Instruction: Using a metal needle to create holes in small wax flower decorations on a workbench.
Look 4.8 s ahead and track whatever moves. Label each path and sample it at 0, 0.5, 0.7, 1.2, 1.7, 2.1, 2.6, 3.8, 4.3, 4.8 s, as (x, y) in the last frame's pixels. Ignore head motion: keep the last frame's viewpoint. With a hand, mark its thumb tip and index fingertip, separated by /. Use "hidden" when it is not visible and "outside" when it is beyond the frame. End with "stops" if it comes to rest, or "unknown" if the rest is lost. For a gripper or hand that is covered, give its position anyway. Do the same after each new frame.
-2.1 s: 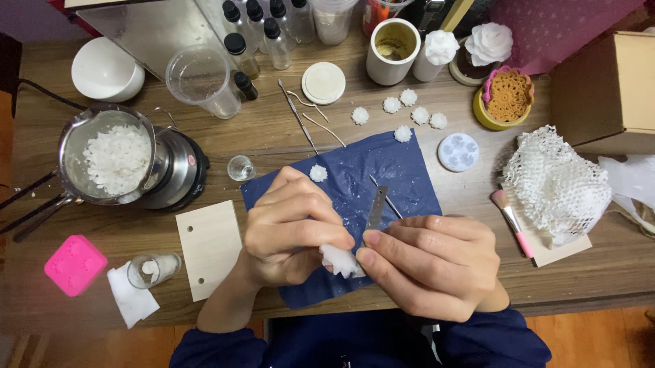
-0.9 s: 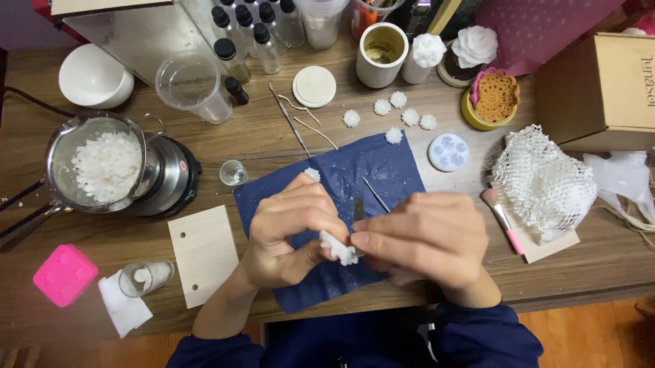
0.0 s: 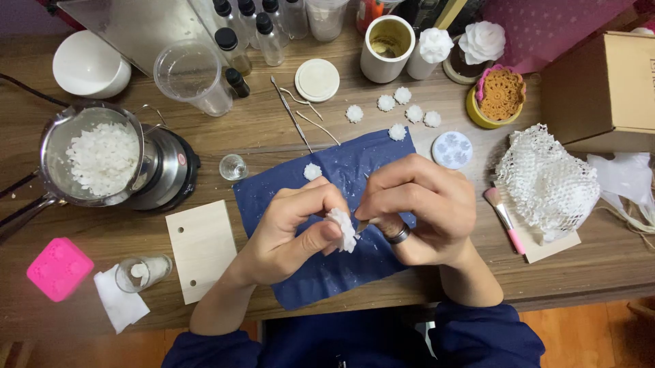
large white wax flower: (343, 230) (344, 233) (343, 231) (341, 230) (331, 224) (329, 219) (329, 216) (337, 231) (344, 236) (337, 240)
flat metal craft blade: (363, 224) (361, 230) hidden hidden hidden (363, 211) (394, 200) (404, 212) (400, 217) (398, 217)
left hand: (337, 228)/(341, 236) (339, 232)/(343, 236) (338, 230)/(345, 230) (337, 229)/(338, 227) (326, 220)/(337, 222) (331, 216)/(336, 210) (331, 211)/(339, 210) (338, 233)/(344, 233) (349, 245)/(351, 237) (337, 249)/(347, 242)
right hand: (374, 200)/(361, 210) (374, 202)/(359, 218) (383, 208)/(354, 221) (369, 229)/(359, 227) (371, 229)/(370, 216) (390, 209)/(365, 198) (384, 227)/(368, 211) (404, 248)/(414, 229) (388, 248)/(388, 231) (393, 253)/(388, 236)

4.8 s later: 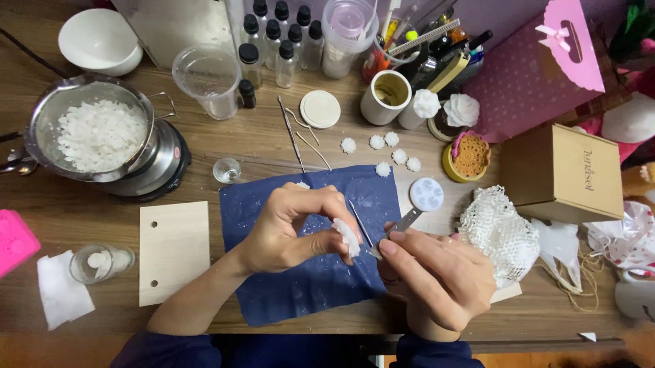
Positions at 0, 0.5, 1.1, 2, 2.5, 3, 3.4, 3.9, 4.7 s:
large white wax flower: (347, 238) (350, 241) (350, 241) (353, 250) (360, 258) (353, 245) (358, 250) (361, 251) (356, 247)
flat metal craft blade: (399, 228) (402, 228) (391, 233) (387, 234) (384, 232) (380, 222) (379, 219) (378, 220) hidden
left hand: (349, 244)/(353, 243) (358, 247)/(353, 246) (352, 247)/(355, 247) (354, 257)/(356, 253) (360, 260)/(362, 258) (359, 233)/(343, 260) (366, 238)/(349, 265) (369, 243)/(356, 262) (366, 245)/(348, 249)
right hand: (391, 258)/(387, 244) (395, 257)/(393, 243) (384, 260)/(384, 245) (385, 261)/(381, 247) (383, 265)/(382, 252) (382, 227)/(373, 247) (382, 225)/(368, 247) (389, 233)/(371, 254) (363, 242)/(362, 259)

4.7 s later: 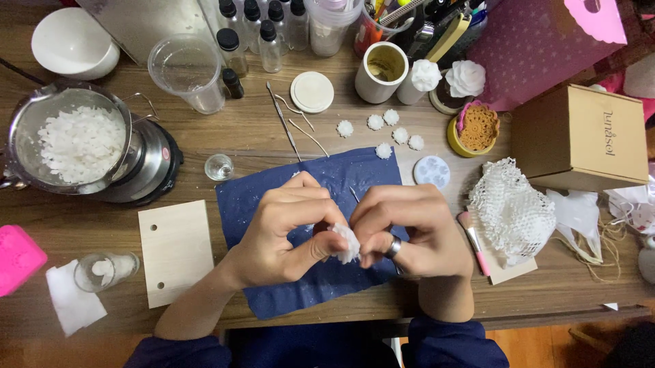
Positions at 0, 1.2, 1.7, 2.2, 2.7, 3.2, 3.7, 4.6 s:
large white wax flower: (346, 244) (342, 241) (342, 244) (340, 244) (335, 242) (345, 250) (332, 252) (341, 260)
flat metal craft blade: hidden (364, 210) (364, 210) (361, 211) (358, 209) (362, 210) (367, 231) hidden
left hand: (355, 243)/(340, 245) (339, 244)/(341, 243) (342, 250)/(345, 241) (340, 250)/(342, 241) (337, 250)/(335, 239) (340, 255)/(338, 248) (336, 236)/(317, 262) (347, 235)/(333, 267)
right hand: (352, 239)/(355, 256) (382, 253)/(368, 232) (385, 251)/(365, 233) (381, 255)/(365, 236) (371, 253)/(359, 235) (369, 254)/(365, 239) (365, 251)/(363, 248) (368, 242)/(365, 252)

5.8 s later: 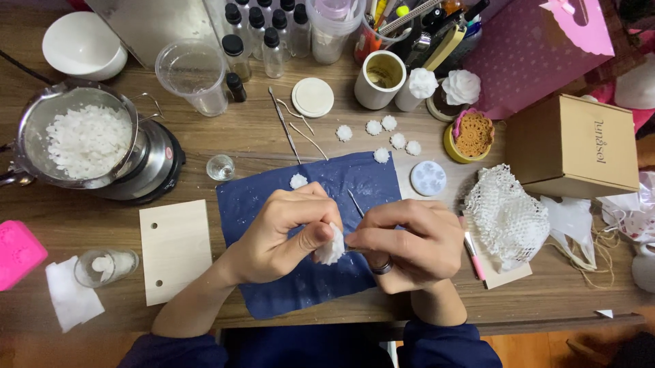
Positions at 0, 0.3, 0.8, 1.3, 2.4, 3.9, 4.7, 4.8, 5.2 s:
large white wax flower: (331, 244) (331, 240) (313, 229) (322, 224) (328, 236) (328, 232) (325, 233) (327, 234) (330, 239)
left hand: (336, 228)/(324, 255) (333, 226)/(330, 246) (308, 224)/(314, 229) (331, 234)/(340, 222) (338, 244)/(342, 241) (335, 235)/(342, 236) (328, 235)/(336, 232) (327, 237)/(336, 234) (325, 236)/(339, 242)
right hand: (361, 221)/(349, 246) (365, 221)/(346, 246) (347, 242)/(351, 239) (382, 206)/(358, 224) (367, 246)/(347, 236) (391, 243)/(379, 225) (373, 247)/(358, 225) (371, 248)/(357, 226) (379, 258)/(358, 235)

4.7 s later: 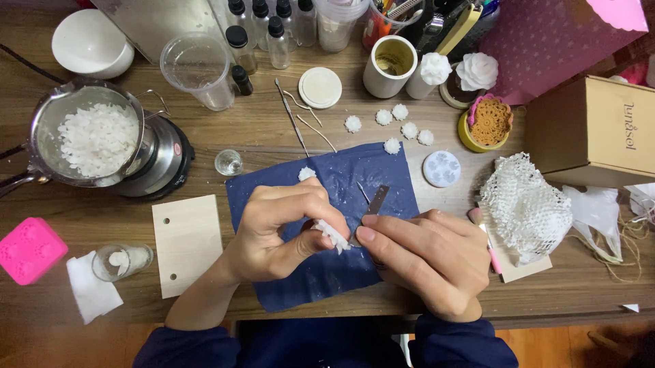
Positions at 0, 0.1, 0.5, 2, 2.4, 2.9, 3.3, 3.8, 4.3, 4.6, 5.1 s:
large white wax flower: (332, 236) (333, 237) (337, 242) (338, 248) (302, 221) (308, 206) (301, 189) (328, 214) (326, 217) (328, 216) (324, 211)
flat metal craft blade: (374, 210) (374, 209) (377, 207) (410, 209) hidden hidden hidden hidden hidden (393, 208) (395, 203)
left hand: (334, 239)/(343, 234) (333, 241)/(343, 236) (330, 241)/(346, 244) (350, 254)/(363, 246) (318, 227)/(326, 210) (328, 216)/(326, 195) (314, 191)/(326, 188) (336, 217)/(362, 206) (333, 224)/(360, 212) (337, 223)/(348, 212) (332, 220)/(340, 215)
right hand: (382, 250)/(366, 226) (380, 251)/(365, 228) (389, 261)/(367, 237) (416, 229)/(407, 233) (409, 221)/(390, 233) (416, 208)/(399, 209) (398, 192)/(392, 190) (379, 227)/(383, 229) (377, 216)/(383, 212) (399, 242)/(396, 220) (403, 231)/(395, 215)

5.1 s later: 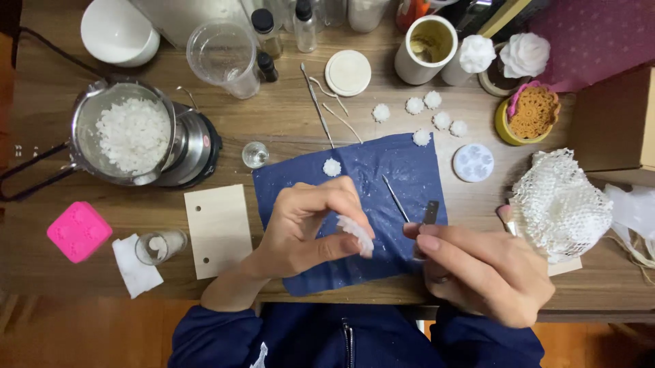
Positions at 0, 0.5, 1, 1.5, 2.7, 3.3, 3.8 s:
large white wax flower: (355, 233) (360, 217) (363, 226) (367, 238) (337, 178) (313, 148) (340, 139)
flat metal craft blade: (427, 225) (407, 198) (409, 205) (410, 215) hidden hidden (436, 191)
left hand: (363, 244)/(370, 236) (370, 221)/(366, 220) (372, 238)/(372, 233) (378, 248)/(383, 242) (355, 186)/(358, 159) (351, 154)/(313, 133) (349, 154)/(348, 127)
right hand: (433, 254)/(425, 237) (406, 223)/(394, 217) (407, 243)/(393, 232) (411, 260)/(392, 246) (408, 211)/(375, 191) (400, 204)/(375, 170) (443, 174)/(434, 138)

